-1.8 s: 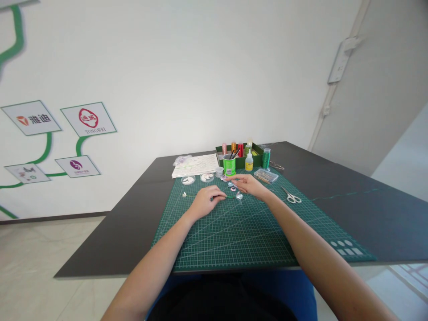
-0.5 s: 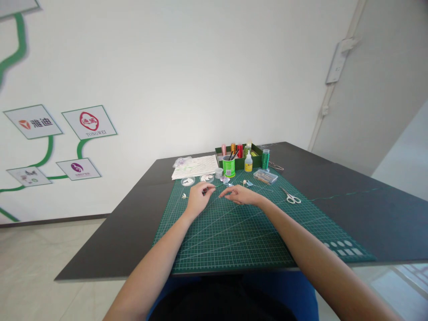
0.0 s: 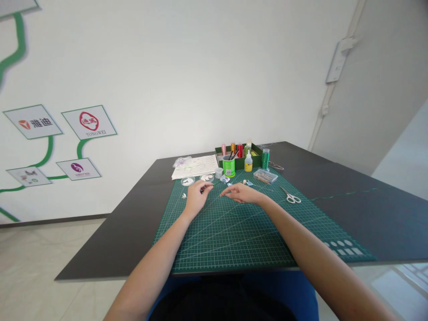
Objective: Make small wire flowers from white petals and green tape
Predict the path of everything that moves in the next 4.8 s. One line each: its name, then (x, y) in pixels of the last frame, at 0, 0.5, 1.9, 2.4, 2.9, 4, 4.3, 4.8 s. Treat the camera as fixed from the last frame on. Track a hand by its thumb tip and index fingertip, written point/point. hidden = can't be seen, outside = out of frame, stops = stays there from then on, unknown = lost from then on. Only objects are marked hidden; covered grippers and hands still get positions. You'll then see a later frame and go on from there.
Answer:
green wire stem with white petal: (218, 183) (217, 182) (230, 198) (232, 200) (233, 198) (229, 192) (225, 188) (221, 186)
left hand: (212, 187)/(214, 187) (211, 187)/(213, 187) (222, 198)/(226, 200) (223, 200)/(228, 201) (224, 199)/(228, 200) (223, 195)/(224, 196) (219, 192)/(219, 192) (218, 192)/(215, 190)
right hand: (226, 196)/(221, 198) (226, 200)/(221, 203) (234, 189)/(223, 187) (235, 185)/(224, 182) (234, 188)/(225, 185) (230, 194)/(221, 192) stops

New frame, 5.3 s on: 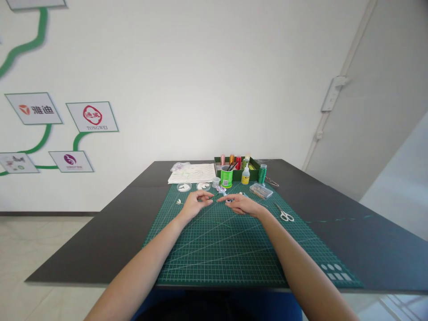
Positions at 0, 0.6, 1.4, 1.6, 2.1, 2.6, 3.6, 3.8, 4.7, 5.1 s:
green wire stem with white petal: (217, 195) (211, 189) (208, 187) (209, 188) (202, 182) (202, 182) (214, 191) stops
left hand: (214, 202)/(213, 197) (211, 198)/(209, 193) (208, 195)/(206, 190) (209, 196)/(207, 191) (203, 192)/(202, 186) (203, 191)/(201, 186) (213, 199)/(211, 194) stops
right hand: (225, 204)/(217, 202) (228, 196)/(220, 193) (230, 199)/(220, 195) (228, 203)/(217, 196) (233, 191)/(228, 191) (247, 190)/(247, 184) (216, 199)/(211, 195) stops

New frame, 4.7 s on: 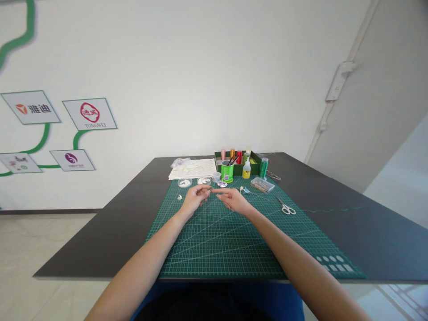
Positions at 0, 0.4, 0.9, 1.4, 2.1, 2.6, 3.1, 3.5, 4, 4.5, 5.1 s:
green wire stem with white petal: (214, 186) (214, 186) (214, 186) (214, 187) (222, 197) (228, 205) (231, 207) (231, 207) (230, 204) (224, 193) (216, 186)
left hand: (212, 192)/(212, 189) (212, 193)/(213, 188) (208, 192)/(211, 189) (207, 193)/(211, 192) (212, 199)/(217, 199) (219, 205)/(224, 207) (222, 207)/(227, 209) (222, 208)/(226, 210) (221, 205)/(224, 206) (216, 197)/(219, 197) (209, 192)/(213, 190)
right hand: (216, 196)/(210, 193) (217, 196)/(211, 192) (217, 197)/(211, 195) (222, 201)/(214, 200) (229, 194)/(221, 195) (230, 189)/(222, 190) (230, 186)/(224, 186) (229, 189)/(224, 188) (227, 196)/(223, 196) (225, 196)/(223, 198) (226, 200)/(221, 202)

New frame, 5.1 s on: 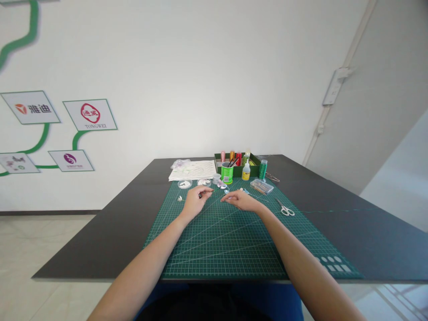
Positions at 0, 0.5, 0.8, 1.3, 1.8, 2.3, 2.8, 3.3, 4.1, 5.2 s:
green wire stem with white petal: (217, 187) (213, 186) (213, 186) (212, 186) (213, 187) (217, 192) (221, 196) (223, 199) stops
left hand: (210, 193)/(213, 191) (207, 193)/(211, 191) (207, 193)/(210, 191) (206, 193)/(209, 191) (206, 194)/(209, 192) (209, 197)/(212, 195) (212, 200)/(216, 200) (213, 201)/(218, 201) stops
right hand: (226, 201)/(221, 203) (226, 203)/(222, 205) (226, 204)/(222, 208) (225, 206)/(222, 209) (224, 208)/(219, 211) (224, 204)/(218, 208) (226, 198)/(217, 197) (227, 197)/(216, 190) stops

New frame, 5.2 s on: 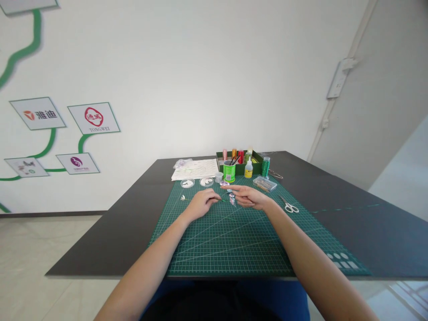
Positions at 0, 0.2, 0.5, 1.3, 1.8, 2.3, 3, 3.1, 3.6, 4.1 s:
green wire stem with white petal: (227, 200) (228, 198) (226, 194) (224, 189) (221, 186) (213, 181) (205, 176) stops
left hand: (218, 200)/(222, 201) (217, 198)/(221, 199) (215, 197)/(220, 197) (215, 193)/(220, 190) (214, 192)/(218, 190) (212, 190)/(212, 185) (204, 184)/(203, 179) stops
right hand: (233, 193)/(222, 188) (233, 193)/(221, 189) (232, 194)/(222, 189) (230, 195)/(222, 193) (230, 197)/(220, 194) (234, 189)/(225, 186) (241, 182)/(237, 182) (242, 182)/(238, 181) (255, 179)/(251, 179) (259, 181)/(255, 179)

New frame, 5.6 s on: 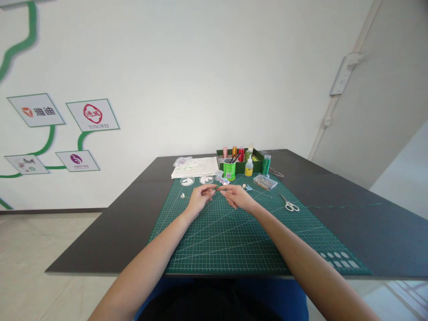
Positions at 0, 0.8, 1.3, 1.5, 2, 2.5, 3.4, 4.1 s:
green wire stem with white petal: (219, 186) (218, 185) (217, 184) (216, 183) (217, 185) (222, 191) (230, 203) (234, 206)
left hand: (217, 193)/(217, 187) (216, 189)/(217, 186) (214, 189)/(215, 185) (213, 189)/(214, 185) (211, 191)/(215, 189) (214, 194)/(218, 193) (221, 203)/(227, 204) (224, 205)/(229, 206)
right hand: (220, 193)/(215, 191) (221, 192)/(217, 191) (221, 193)/(214, 190) (221, 194)/(214, 192) (221, 197)/(215, 198) (224, 193)/(219, 195) (232, 184)/(225, 184) (233, 181)/(227, 181)

